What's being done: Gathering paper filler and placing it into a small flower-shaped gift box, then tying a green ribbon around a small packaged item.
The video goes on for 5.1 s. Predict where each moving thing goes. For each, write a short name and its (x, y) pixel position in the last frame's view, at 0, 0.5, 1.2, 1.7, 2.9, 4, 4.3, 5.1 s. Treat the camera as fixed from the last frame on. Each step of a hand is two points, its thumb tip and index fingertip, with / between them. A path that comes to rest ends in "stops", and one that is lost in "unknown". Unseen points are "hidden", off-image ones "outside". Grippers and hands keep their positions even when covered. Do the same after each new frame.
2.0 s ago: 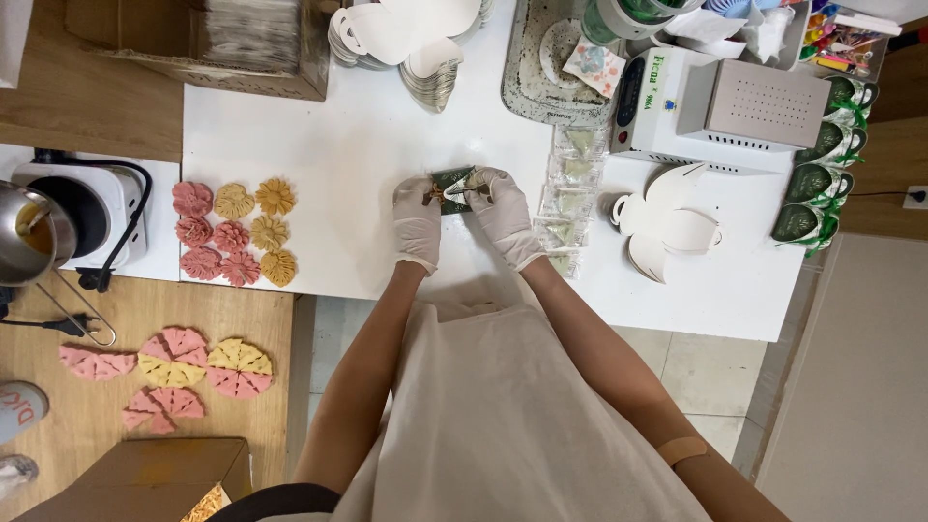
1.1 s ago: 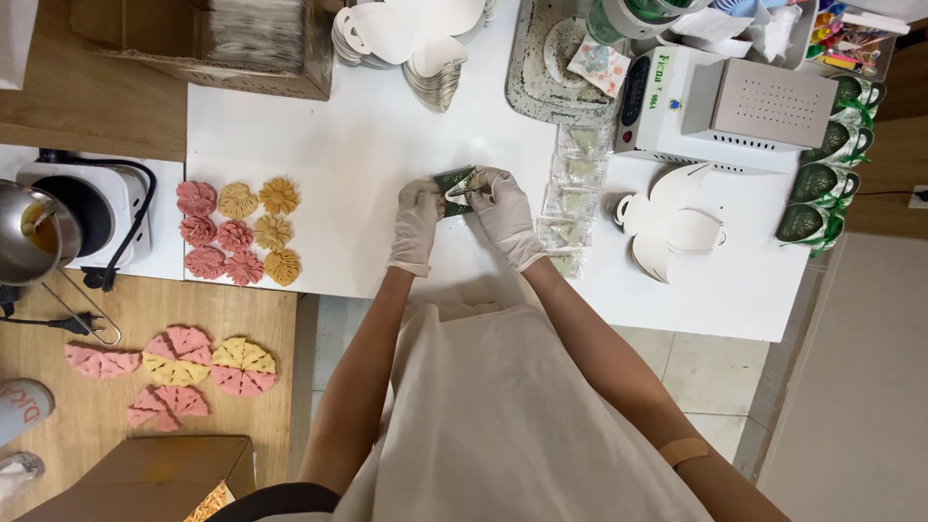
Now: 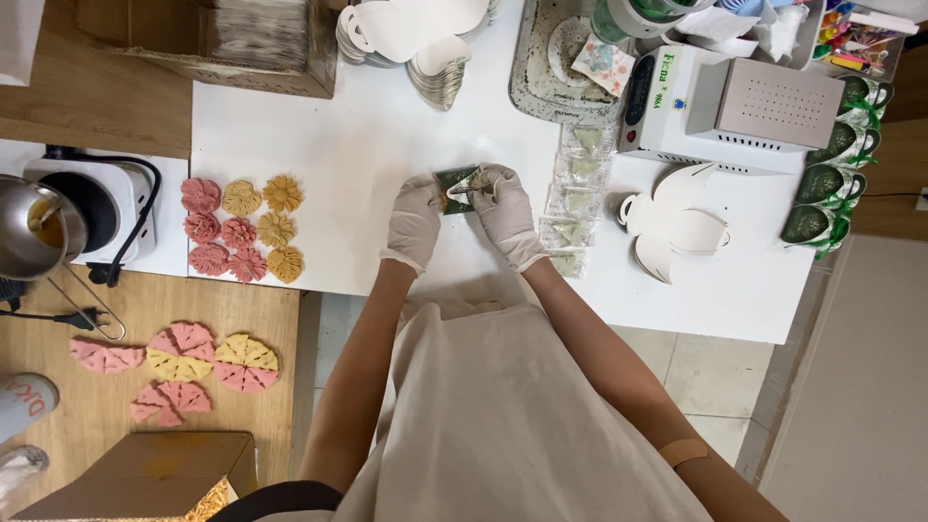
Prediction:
small green-and-white leaf-patterned gift box: (460, 190) (456, 191) (456, 189) (458, 189) (458, 185) (431, 148) (422, 147) (451, 155)
left hand: (431, 193)/(438, 185) (443, 238)/(391, 161) (455, 220)/(436, 172) (461, 221)/(446, 167) (470, 202)/(463, 186) (280, 181)/(308, 154) (258, 143)/(295, 109) (487, 103)/(500, 75)
right hand: (472, 194)/(476, 181) (473, 193)/(476, 181) (474, 191)/(477, 180) (474, 194)/(476, 181) (480, 187)/(479, 181) (439, 156)/(436, 145) (407, 169)/(421, 152) (584, 232)/(587, 160)

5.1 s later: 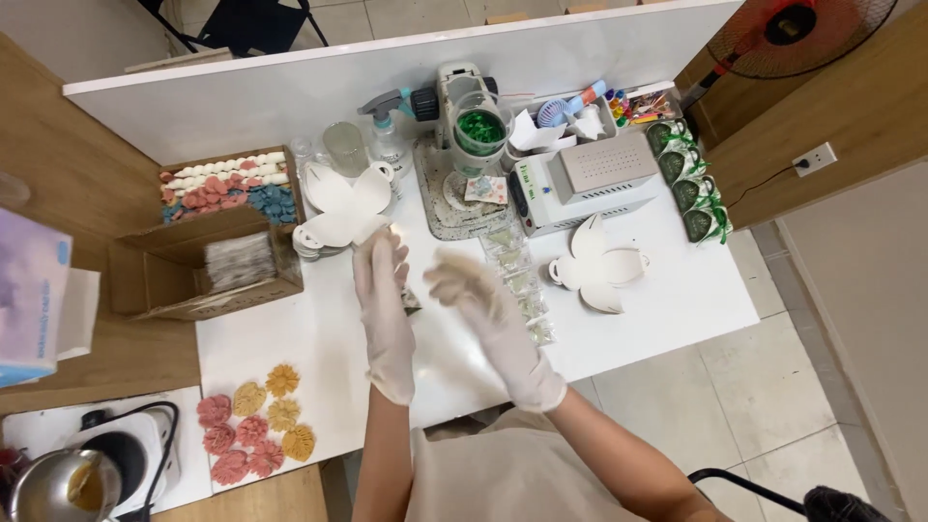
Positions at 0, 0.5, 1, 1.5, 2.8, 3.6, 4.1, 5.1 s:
small green-and-white leaf-patterned gift box: (407, 299) (407, 299) (407, 299) (407, 299) (407, 299) (378, 325) (381, 326) (390, 328)
green ribbon: hidden hidden hidden hidden (516, 204) (421, 324) (451, 320) (403, 312)
left hand: (380, 246)/(387, 229) (633, 252)/(637, 246) (621, 215)/(609, 218) (531, 239)/(521, 231) (370, 317)/(358, 306) (402, 330)/(341, 316) (369, 340)/(355, 295) (384, 346)/(370, 307)
right hand: (456, 288)/(444, 250) (666, 89)/(639, 56) (548, 77)/(537, 73) (508, 118)/(508, 112) (526, 193)/(530, 186) (419, 322)/(418, 313) (448, 321)/(443, 310) (415, 306)/(412, 308)

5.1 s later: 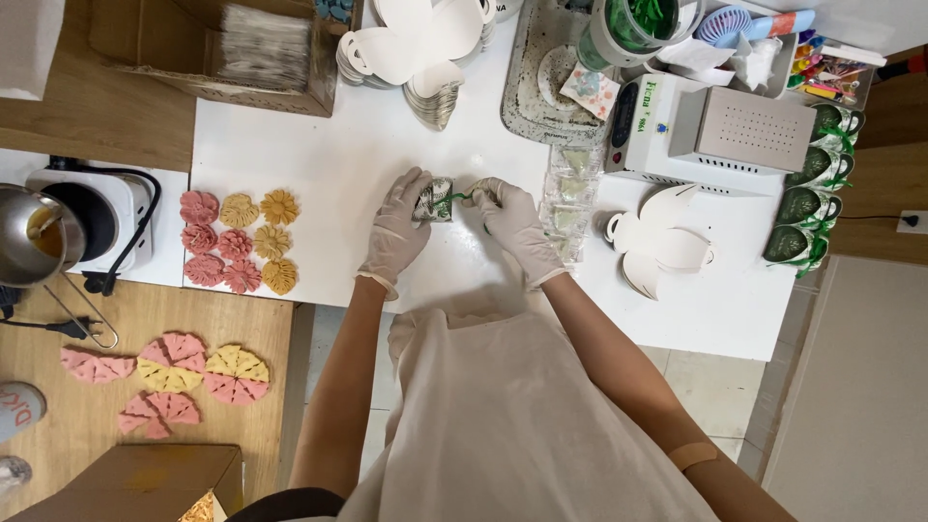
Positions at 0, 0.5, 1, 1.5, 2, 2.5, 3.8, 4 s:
green ribbon: (461, 196) (460, 208) (452, 213) (448, 205) (446, 206) (464, 193) (505, 205) (498, 209)
left hand: (426, 223)/(428, 174) (434, 219)/(426, 173) (434, 220)/(428, 173) (431, 215)/(426, 191) (423, 205)/(418, 192) (355, 242)/(359, 228) (494, 222)/(486, 194) (521, 208)/(516, 190)
right hand: (478, 195)/(472, 195) (472, 200)/(462, 204) (472, 211)/(462, 211) (467, 193)/(455, 195) (465, 194)/(454, 193) (541, 171)/(536, 162) (541, 185)/(547, 157) (514, 194)/(520, 162)

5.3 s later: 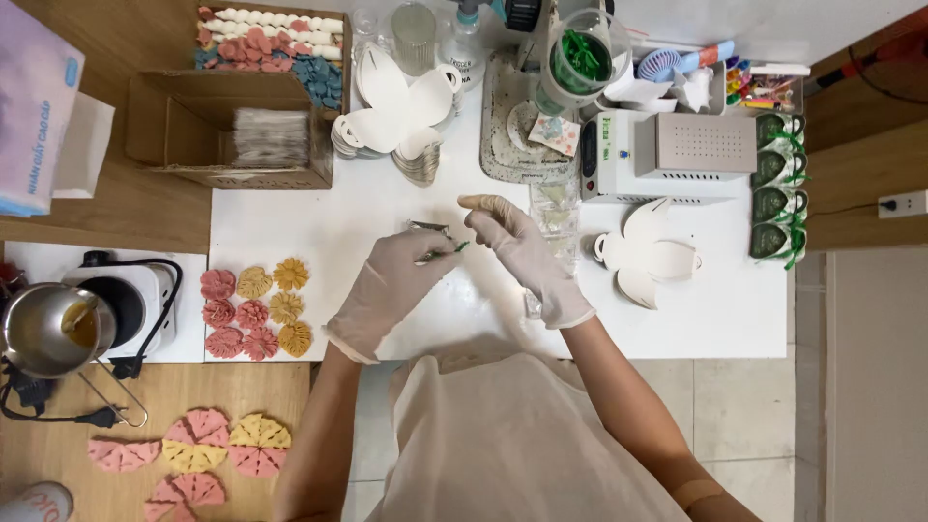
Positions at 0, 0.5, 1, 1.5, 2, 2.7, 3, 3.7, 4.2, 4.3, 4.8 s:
small green-and-white leaf-patterned gift box: (429, 239) (429, 239) (429, 239) (429, 239) (429, 239) (429, 239) (429, 239) (430, 262) stops
green ribbon: (442, 242) (417, 242) (442, 277) (415, 285) (408, 281) (415, 283) (411, 284) (414, 289) stops
left hand: (455, 258)/(452, 248) (415, 282)/(425, 268) (432, 326)/(425, 320) (390, 258)/(392, 249) (332, 276)/(336, 277) (322, 286)/(311, 279) (388, 307)/(374, 273) (397, 296)/(400, 294) (409, 288)/(412, 276) (409, 285)/(411, 274) (412, 285)/(419, 274)
right hand: (473, 223)/(462, 211) (425, 254)/(417, 251) (470, 225)/(466, 228) (455, 255)/(448, 256) (487, 272)/(485, 277) (505, 268)/(511, 269) (446, 292)/(455, 254) (442, 299)/(438, 292) (432, 287)/(428, 269) (433, 285)/(429, 275) (430, 289)/(427, 280)

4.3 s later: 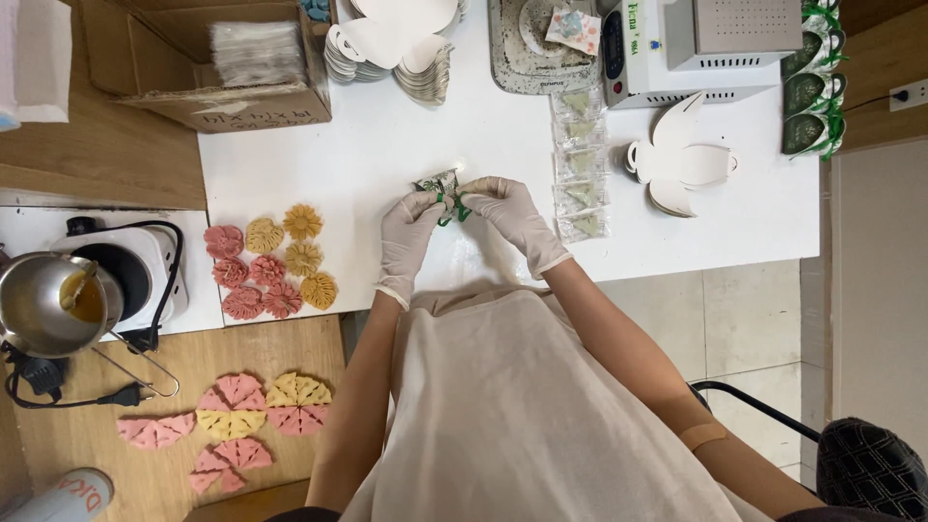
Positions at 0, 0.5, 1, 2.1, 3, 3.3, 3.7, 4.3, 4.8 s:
small green-and-white leaf-patterned gift box: (439, 194) (441, 192) (438, 195) (441, 199) (444, 206) (442, 204) (443, 210) (435, 231) (437, 233)
green ribbon: (454, 206) (454, 211) (450, 211) (453, 213) (452, 216) (452, 218) (452, 221) (427, 222) (429, 224)
left hand: (440, 206)/(441, 195) (443, 206)/(449, 194) (457, 220)/(453, 200) (451, 214)/(449, 200) (450, 216)/(456, 209) (448, 222)/(449, 211) (451, 228)/(446, 216) (418, 225)/(410, 209) (420, 227)/(417, 214)
right hand: (466, 203)/(460, 193) (465, 207)/(459, 198) (465, 207)/(460, 200) (461, 201)/(459, 198) (470, 211)/(468, 213) (468, 224)/(466, 222) (464, 228)/(465, 195) (439, 221)/(436, 213) (432, 213)/(434, 213)

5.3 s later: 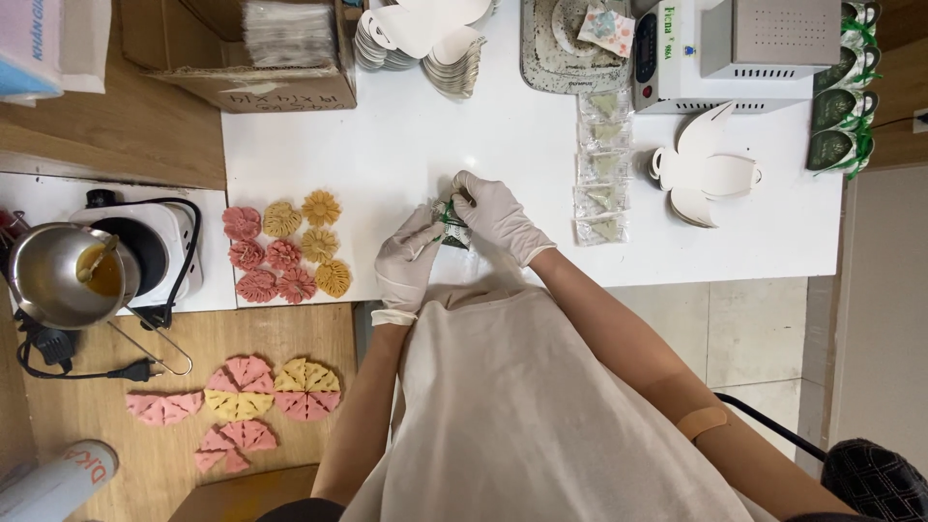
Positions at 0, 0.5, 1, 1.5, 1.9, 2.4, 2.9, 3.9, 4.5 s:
small green-and-white leaf-patterned gift box: (452, 225) (454, 227) (451, 227) (450, 227) (455, 223) (585, 207) (797, 221) (868, 202) outside
green ribbon: (447, 216) (444, 224) (452, 214) (447, 213) (451, 223) (588, 208) (813, 233) (883, 195) outside
left hand: (439, 241)/(438, 224) (442, 252)/(434, 222) (451, 231)/(449, 224) (440, 234)/(437, 220) (457, 263)/(431, 185) (583, 256)/(566, 176) (779, 268)/(789, 194) (827, 240)/(819, 189) (736, 191)/(710, 161)
right hand: (455, 198)/(456, 194) (465, 200)/(463, 183) (459, 231)/(463, 221) (459, 232)/(460, 221) (473, 229)/(474, 216) (607, 215)/(613, 202) (819, 232)/(838, 221) (881, 210)/(884, 204) outside

